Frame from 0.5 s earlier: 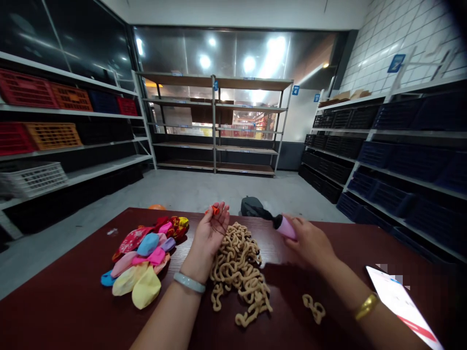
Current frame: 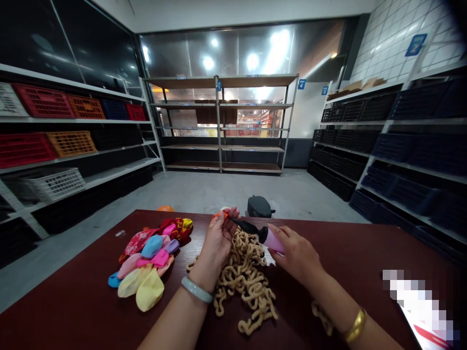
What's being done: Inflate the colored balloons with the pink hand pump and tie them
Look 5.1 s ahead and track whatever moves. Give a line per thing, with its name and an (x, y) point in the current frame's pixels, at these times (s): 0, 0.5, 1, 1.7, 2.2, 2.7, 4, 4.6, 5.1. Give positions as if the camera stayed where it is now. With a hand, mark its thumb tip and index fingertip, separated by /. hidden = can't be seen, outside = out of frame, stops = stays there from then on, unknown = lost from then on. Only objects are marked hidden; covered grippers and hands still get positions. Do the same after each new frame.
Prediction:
orange printed balloon: (220, 214) (226, 221) (227, 226) (215, 218) (184, 214) (201, 217) (216, 215) (162, 210) (202, 213)
pink hand pump: (271, 239) (274, 241) (277, 241) (262, 245) (263, 248) (273, 247) (271, 248) (261, 248) (259, 251)
left hand: (225, 211)/(227, 211) (239, 215)/(239, 216) (248, 221)/(248, 219) (227, 212)/(226, 216) (200, 203)/(201, 204) (216, 210)/(218, 210) (246, 222)/(246, 224) (191, 204)/(190, 209) (234, 218)/(232, 226)
right hand: (275, 248)/(268, 225) (275, 251)/(268, 227) (276, 250)/(270, 227) (264, 256)/(259, 228) (267, 258)/(262, 231) (275, 257)/(268, 231) (269, 258)/(264, 230) (273, 265)/(264, 235) (263, 272)/(258, 236)

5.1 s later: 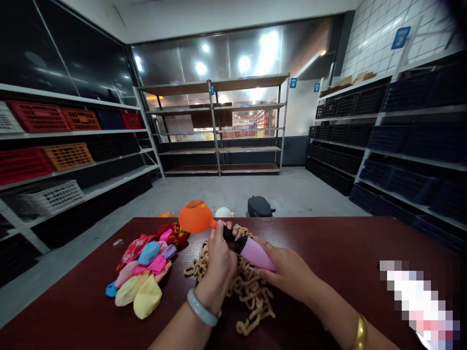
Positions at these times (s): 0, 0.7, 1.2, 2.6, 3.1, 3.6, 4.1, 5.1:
orange printed balloon: (196, 217) (183, 208) (195, 205) (202, 214) (201, 218) (216, 221) (172, 206) (176, 209)
pink hand pump: (252, 251) (260, 251) (261, 252) (267, 251) (272, 250) (272, 250) (267, 245) (266, 250)
left hand: (228, 219)/(226, 228) (211, 214)/(211, 214) (221, 214)/(225, 214) (235, 223)/(238, 227) (231, 219)/(234, 222) (241, 224)/(245, 226) (193, 207)/(199, 211) (206, 209)/(208, 214)
right hand: (260, 272)/(253, 236) (271, 269)/(262, 236) (268, 272)/(259, 238) (265, 263)/(270, 252) (268, 263)/(272, 252) (269, 266)/(272, 254) (272, 263)/(277, 246) (268, 265)/(271, 252)

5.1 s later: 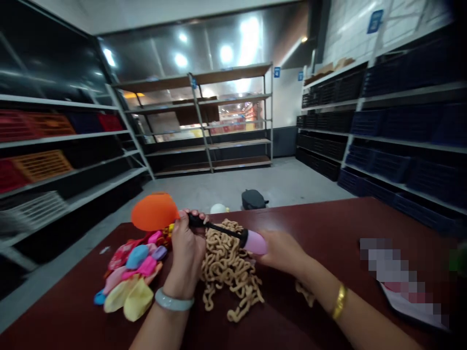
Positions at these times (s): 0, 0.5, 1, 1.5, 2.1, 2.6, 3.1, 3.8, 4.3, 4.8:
orange printed balloon: (155, 212) (195, 201) (192, 207) (197, 216) (190, 228) (149, 219) (172, 209) (161, 213) (178, 214) (118, 214)
pink hand pump: (252, 241) (257, 240) (259, 235) (256, 240) (247, 248) (250, 247) (243, 252) (247, 251) (245, 250) (244, 248)
left hand: (187, 208)/(191, 212) (224, 219)/(229, 220) (216, 216)/(220, 213) (216, 215)/(222, 215) (208, 214)/(214, 226) (183, 211)/(189, 224) (200, 210)/(206, 225) (195, 212)/(201, 225) (209, 214)/(216, 228) (165, 207)/(165, 218)
right hand: (255, 255)/(258, 242) (255, 255)/(258, 244) (258, 243)/(262, 232) (256, 247)/(261, 238) (249, 259)/(253, 248) (254, 260)/(259, 250) (246, 264)/(247, 250) (252, 265)/(254, 253) (249, 262)/(250, 250) (252, 261)/(254, 249)

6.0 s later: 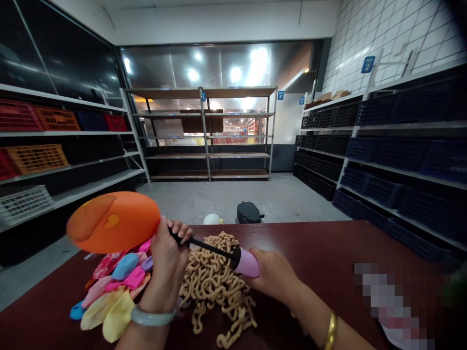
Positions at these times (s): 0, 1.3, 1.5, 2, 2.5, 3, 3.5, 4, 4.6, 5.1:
orange printed balloon: (114, 222) (108, 223) (123, 224) (171, 226) (123, 219) (120, 222) (168, 228) (128, 222) (126, 227) (171, 227)
left hand: (172, 215)/(172, 227) (171, 214)/(170, 227) (179, 216)/(180, 229) (215, 228)/(219, 243) (181, 216)/(182, 229) (178, 216)/(180, 229) (217, 230)/(219, 245) (186, 218)/(188, 232) (182, 220)/(186, 233) (215, 228)/(220, 244)

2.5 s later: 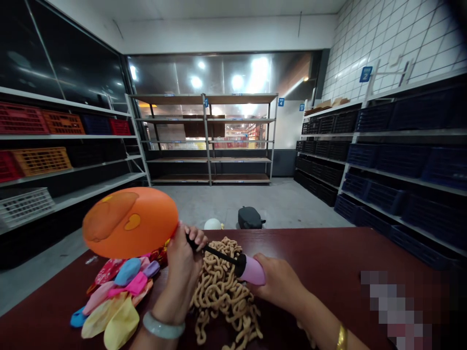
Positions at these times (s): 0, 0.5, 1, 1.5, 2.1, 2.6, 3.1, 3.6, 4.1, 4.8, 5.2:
orange printed balloon: (131, 223) (127, 225) (174, 232) (135, 225) (133, 230) (176, 231) (132, 227) (123, 232) (146, 227) (167, 229) (124, 227)
left hand: (187, 220)/(188, 233) (183, 220)/(186, 233) (222, 235)/(224, 251) (192, 222)/(193, 236) (188, 224)/(191, 237) (220, 233)/(224, 249) (188, 222)/(190, 235) (178, 222)/(182, 235) (197, 227)/(199, 240) (214, 231)/(218, 247) (181, 221)/(185, 234)
right hand: (250, 284)/(254, 269) (255, 282)/(258, 269) (249, 283)/(253, 269) (250, 281)/(255, 270) (258, 278)/(260, 267) (251, 279)/(253, 270) (250, 280)/(255, 271) (259, 277)/(260, 268) (257, 278)/(259, 269) (248, 282)/(250, 270) (254, 277)/(256, 269)

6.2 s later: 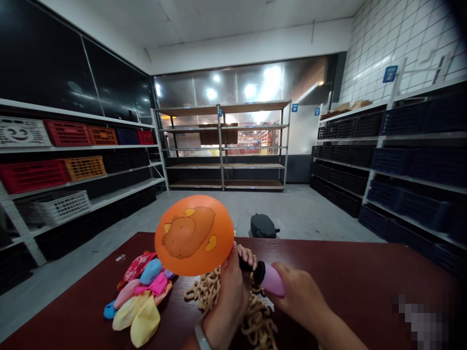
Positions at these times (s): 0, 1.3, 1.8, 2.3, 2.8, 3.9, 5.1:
orange printed balloon: (194, 235) (145, 236) (193, 233) (160, 232) (145, 239) (158, 230) (197, 234)
left hand: (239, 242)/(243, 257) (199, 228)/(203, 238) (237, 243)/(241, 256) (214, 230)/(217, 243) (202, 229)/(204, 240) (216, 229)/(218, 243) (241, 240)/(244, 252)

